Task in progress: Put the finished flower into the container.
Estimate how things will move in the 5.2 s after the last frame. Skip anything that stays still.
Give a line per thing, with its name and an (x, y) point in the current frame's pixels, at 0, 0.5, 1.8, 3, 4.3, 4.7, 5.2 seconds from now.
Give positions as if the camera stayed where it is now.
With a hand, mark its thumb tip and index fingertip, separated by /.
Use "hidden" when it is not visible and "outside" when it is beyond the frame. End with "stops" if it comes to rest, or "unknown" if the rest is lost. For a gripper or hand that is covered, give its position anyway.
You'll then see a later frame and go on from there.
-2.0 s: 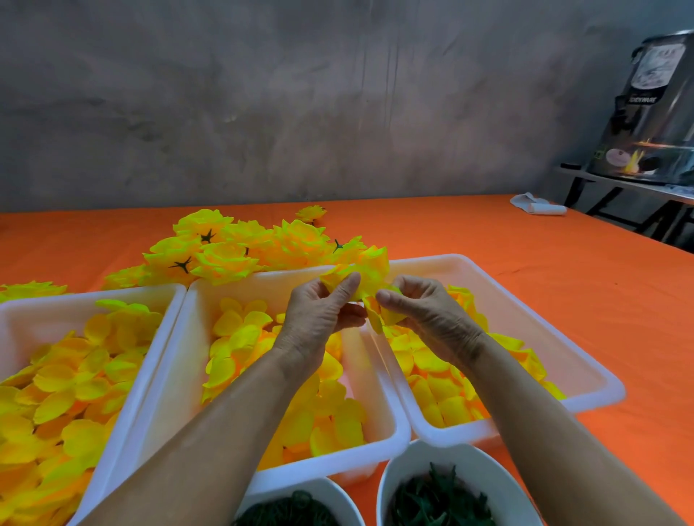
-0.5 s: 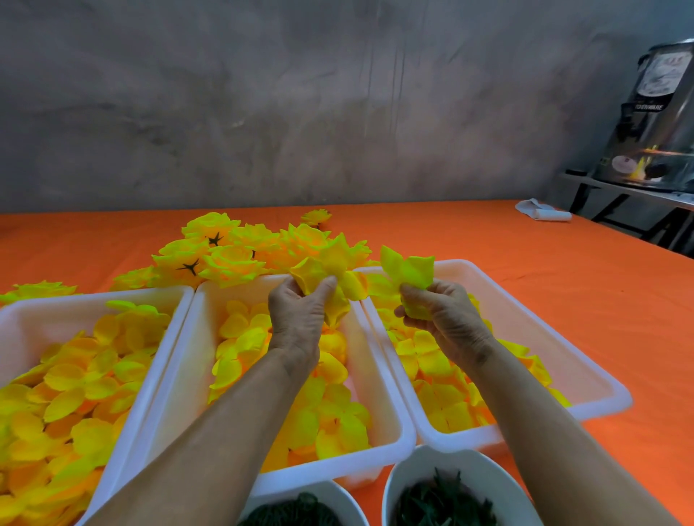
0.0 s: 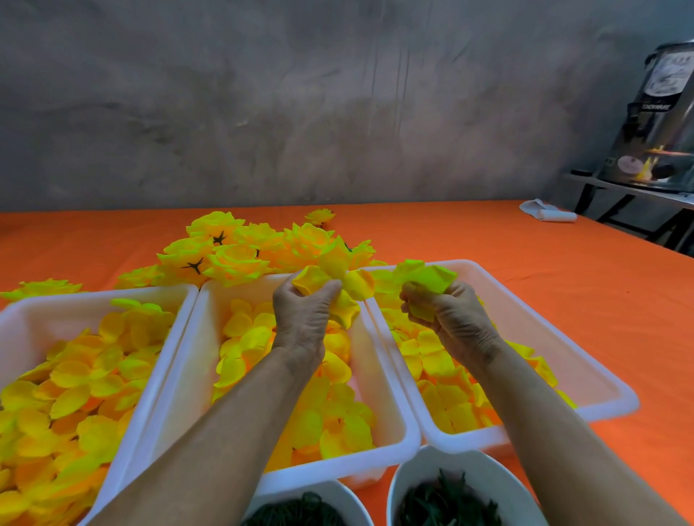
stack of yellow fabric petals: (334, 272) (330, 274) (348, 292) (374, 290) (370, 297) (364, 293) (359, 298)
yellow pointed petal layer: hidden hidden hidden hidden (426, 274) (413, 291) (401, 277)
right hand: (400, 289)/(403, 285) (417, 281)/(420, 285) (363, 327)/(366, 283) (369, 317)/(398, 310) (419, 273)/(418, 271) (390, 297)/(395, 276) (412, 273)/(410, 268)

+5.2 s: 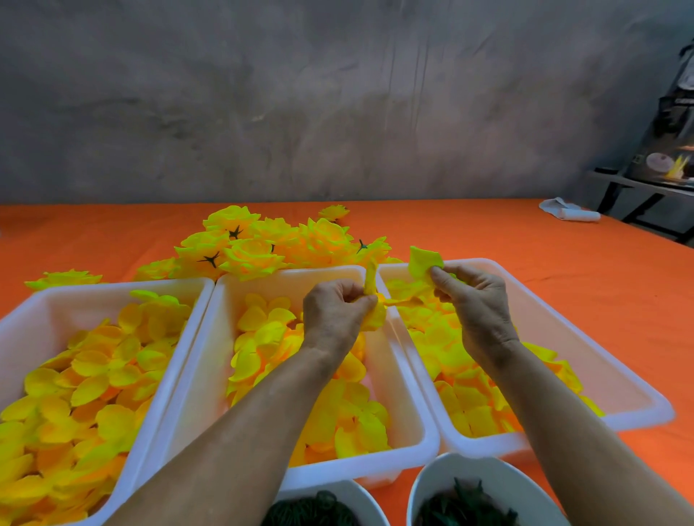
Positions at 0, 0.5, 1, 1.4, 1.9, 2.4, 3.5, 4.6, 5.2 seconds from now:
stack of yellow fabric petals: (375, 295) (367, 287) (370, 285) (359, 286) (367, 285) (376, 290) (378, 296) (369, 288) (394, 266)
yellow pointed petal layer: (419, 274) (430, 273) (439, 274) (443, 301) hidden hidden hidden hidden hidden
yellow pointed petal layer: hidden hidden hidden hidden hidden hidden (412, 281) (444, 265) (467, 346)
left hand: (375, 295)/(376, 297) (363, 282)/(365, 280) (364, 278)/(363, 280) (351, 273)/(355, 278) (351, 275)/(364, 286) (372, 280)/(382, 292) (384, 292)/(382, 299) (372, 279)/(366, 288) (386, 265)/(398, 264)
right hand: (430, 270)/(428, 265) (438, 271)/(436, 271) (447, 275)/(447, 279) (452, 287)/(451, 295) (426, 285)/(431, 259) (390, 297)/(388, 298) (411, 276)/(414, 278) (433, 277)/(445, 270) (477, 355)/(478, 335)

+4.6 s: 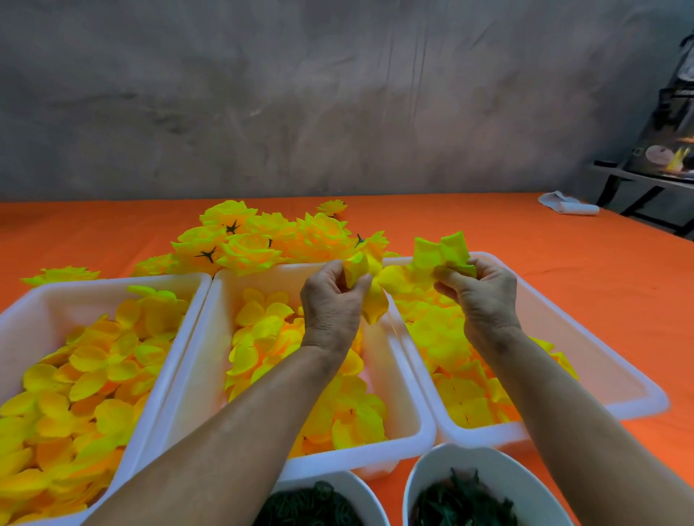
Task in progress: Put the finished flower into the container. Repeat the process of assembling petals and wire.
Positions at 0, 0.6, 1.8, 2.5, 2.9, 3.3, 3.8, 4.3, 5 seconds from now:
stack of yellow fabric petals: (367, 282) (391, 260) hidden hidden hidden hidden hidden hidden hidden
yellow pointed petal layer: (441, 258) (466, 339) (461, 367) stops
left hand: (369, 273)/(363, 281) (383, 258)/(395, 257) (208, 411)/(218, 433) outside/(80, 519) outside outside outside unknown
right hand: (431, 270)/(442, 263) (474, 347)/(475, 328) (291, 447)/(289, 445) outside outside outside outside outside unknown

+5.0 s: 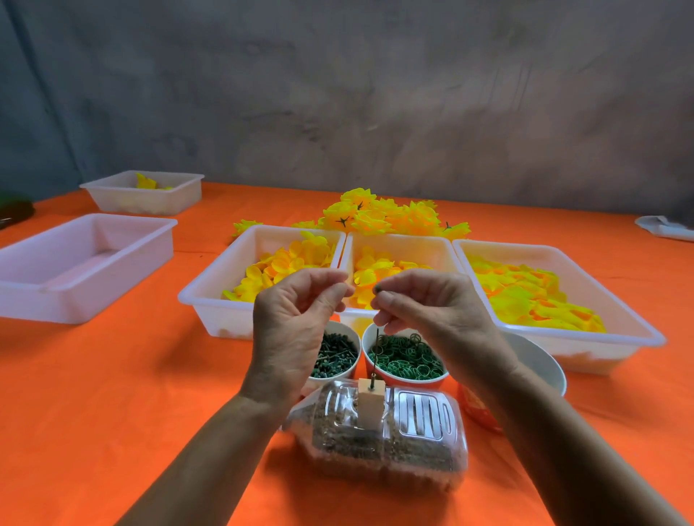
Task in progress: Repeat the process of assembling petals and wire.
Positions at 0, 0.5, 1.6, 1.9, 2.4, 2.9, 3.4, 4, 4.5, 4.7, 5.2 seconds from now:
small green plastic stem piece: (376, 291) (400, 302) (381, 320) (378, 321) (373, 343) (373, 365) (371, 382) stops
yellow rounded petal layer: hidden hidden hidden hidden hidden hidden hidden hidden hidden (307, 251) (350, 265)
left hand: (351, 286)/(351, 275) (377, 341)/(369, 323) (382, 333)/(380, 331) (383, 335)/(381, 331) (371, 345)/(374, 341) (376, 358)/(376, 355) (300, 289)/(303, 293) (305, 305)/(298, 306) (310, 279)/(306, 279) (297, 244)/(297, 243) (332, 244)/(349, 242)
right hand: (376, 299)/(372, 295) (402, 308)/(396, 306) (380, 325)/(378, 327) (381, 327)/(378, 329) (371, 344)/(369, 346) (369, 370)/(368, 375) (370, 371)/(371, 381) (370, 372)/(374, 384) (370, 372)/(373, 383) (369, 374)/(375, 383) (369, 377)/(368, 378)

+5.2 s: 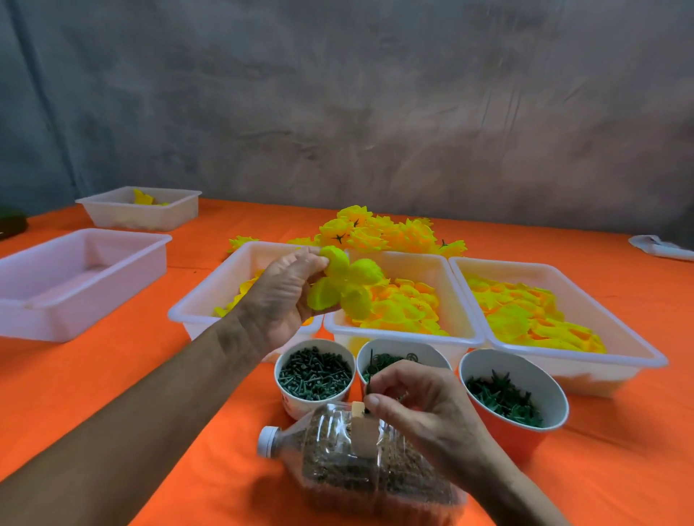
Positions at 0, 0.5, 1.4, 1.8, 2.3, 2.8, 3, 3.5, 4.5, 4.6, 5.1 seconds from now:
yellow rounded petal layer: (345, 282) (369, 304) (377, 309) (371, 341) (371, 356) (370, 353) (370, 356) (369, 363) (368, 392) (366, 397) (367, 399)
left hand: (327, 261)/(344, 258) (350, 274)/(363, 277) (379, 306)/(383, 299) (368, 335)/(368, 332) (375, 355)/(377, 351) (375, 350)/(371, 349) (377, 354)/(370, 352) (370, 351)/(375, 352) (363, 385)/(362, 382) (365, 390)/(362, 388) (366, 395)/(363, 394)
right hand: (364, 400)/(362, 402) (422, 334)/(403, 337) (386, 311)/(373, 309) (380, 346)/(369, 341) (371, 357)/(360, 353) (367, 348)/(359, 348) (366, 348)/(360, 351) (366, 357)/(364, 360) (368, 395)/(374, 384) (367, 401)/(373, 390) (366, 402)/(376, 391)

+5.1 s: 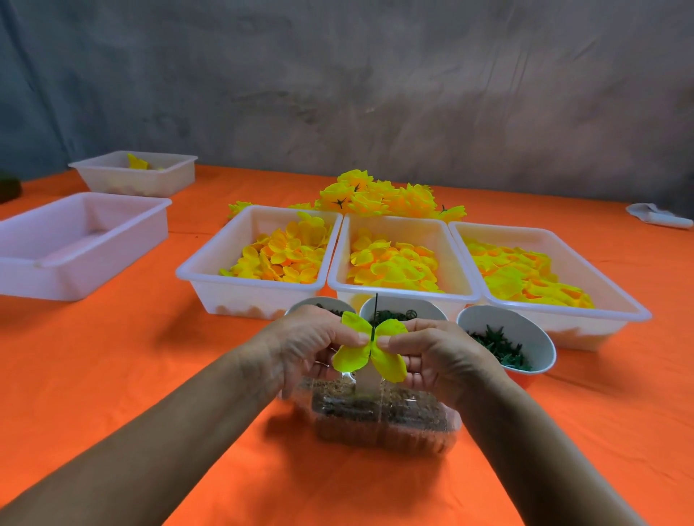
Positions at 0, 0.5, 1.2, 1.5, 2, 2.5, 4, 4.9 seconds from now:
yellow rounded petal layer: (371, 344) (377, 353) stops
small green plastic ring piece: hidden hidden hidden hidden hidden (402, 309) (372, 298) (374, 302)
left hand: (370, 341)/(367, 340) (377, 345)/(377, 320) (391, 349)/(376, 340) (394, 350)/(376, 341) (388, 346)/(376, 342) (392, 347)/(376, 340) (389, 343)/(375, 340) (388, 341)/(372, 342)
right hand: (370, 347)/(380, 336) (371, 345)/(378, 329) (423, 315)/(419, 306) (399, 325)/(388, 318) (402, 320)/(396, 315) (406, 305)/(407, 305) (364, 309)/(370, 289) (363, 307)/(381, 284)

